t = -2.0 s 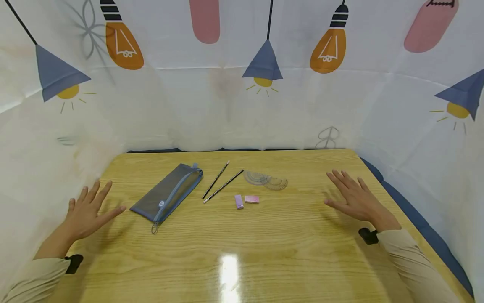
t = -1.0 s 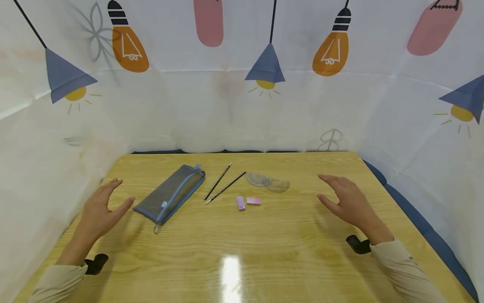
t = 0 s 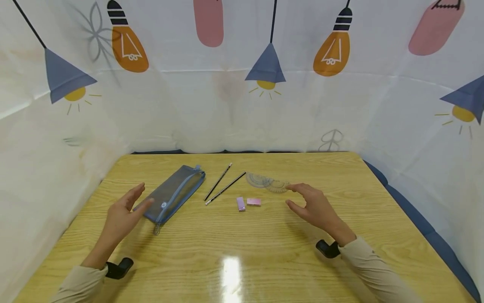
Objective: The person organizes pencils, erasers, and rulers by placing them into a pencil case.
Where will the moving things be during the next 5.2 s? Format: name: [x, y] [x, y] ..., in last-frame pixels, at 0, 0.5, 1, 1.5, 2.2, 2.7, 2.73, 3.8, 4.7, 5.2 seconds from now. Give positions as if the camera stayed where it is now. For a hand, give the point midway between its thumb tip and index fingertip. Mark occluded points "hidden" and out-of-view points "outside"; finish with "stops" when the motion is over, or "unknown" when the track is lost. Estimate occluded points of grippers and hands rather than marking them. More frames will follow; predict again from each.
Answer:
left hand: [145, 194] [152, 197] [157, 200] [158, 200] [158, 202] [158, 206] [158, 206] [158, 209] stops
right hand: [288, 197] [278, 200] [270, 202] [266, 202] [262, 201] [262, 200] [262, 200] [259, 204] stops

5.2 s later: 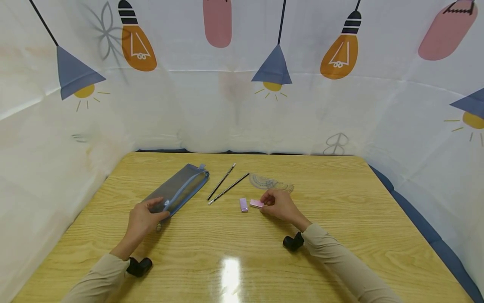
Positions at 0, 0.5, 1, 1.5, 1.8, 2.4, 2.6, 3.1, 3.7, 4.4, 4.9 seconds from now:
gray mesh pencil case with blue zipper: [175, 194] [176, 193] [178, 190] [180, 187] [180, 186] [180, 184] [179, 184] [180, 181] [183, 178] [186, 176] [188, 175]
pink eraser: [257, 204] [257, 203] [258, 200] [258, 198] [257, 197] [252, 198] [250, 198] [242, 197] [231, 192] [222, 187] [218, 184]
left hand: [163, 209] [163, 204] [161, 202] [159, 199] [158, 197] [155, 194] [153, 193] [153, 190] [158, 187] [160, 184] [163, 182]
right hand: [262, 208] [262, 207] [263, 205] [264, 202] [262, 202] [259, 203] [256, 203] [247, 202] [236, 197] [226, 191] [222, 188]

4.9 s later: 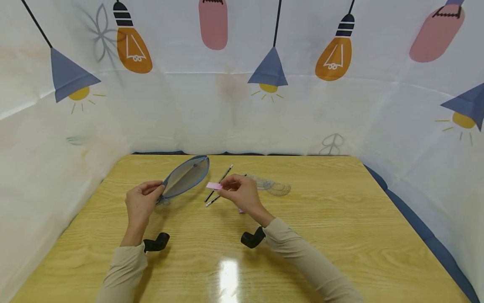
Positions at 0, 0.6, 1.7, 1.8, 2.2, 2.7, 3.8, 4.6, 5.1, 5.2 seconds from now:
pink eraser: [215, 186] [209, 181] [197, 184] [196, 185] [196, 186] [193, 187] [182, 181] stops
right hand: [219, 190] [212, 185] [199, 187] [198, 188] stops

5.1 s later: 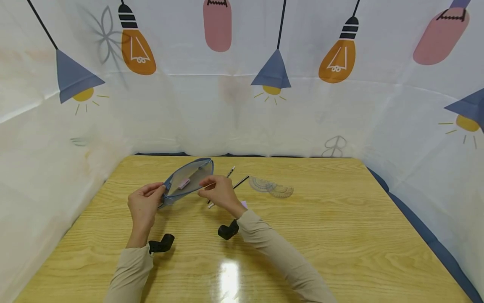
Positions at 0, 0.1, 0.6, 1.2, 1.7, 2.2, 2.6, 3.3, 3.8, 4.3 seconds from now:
right hand: [197, 191] [198, 191] [199, 189] [204, 188] [213, 188] [226, 188] [233, 190] [240, 198] [244, 202] [246, 204]

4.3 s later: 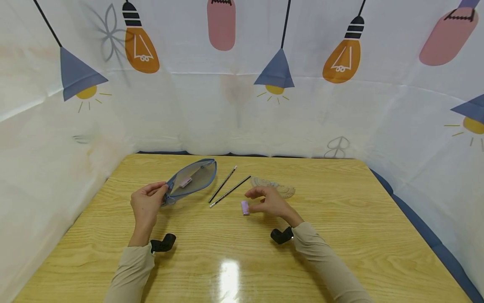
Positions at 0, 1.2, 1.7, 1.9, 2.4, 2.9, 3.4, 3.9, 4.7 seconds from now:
light purple eraser: [245, 208] [245, 208] [245, 209] [245, 209] [244, 207] [243, 205] [242, 203] [239, 201] [236, 195]
right hand: [247, 204] [246, 211] [246, 213] [247, 213] [245, 211] [243, 208] [242, 206] [241, 204] [237, 198]

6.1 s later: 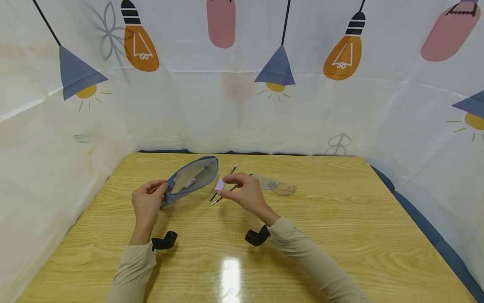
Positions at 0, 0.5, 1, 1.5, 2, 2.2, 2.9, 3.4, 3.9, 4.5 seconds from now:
light purple eraser: [220, 185] [218, 183] [213, 180] [211, 179] [209, 178] [208, 179] stops
right hand: [220, 188] [218, 186] [213, 182] [210, 182] [208, 181] [207, 182] stops

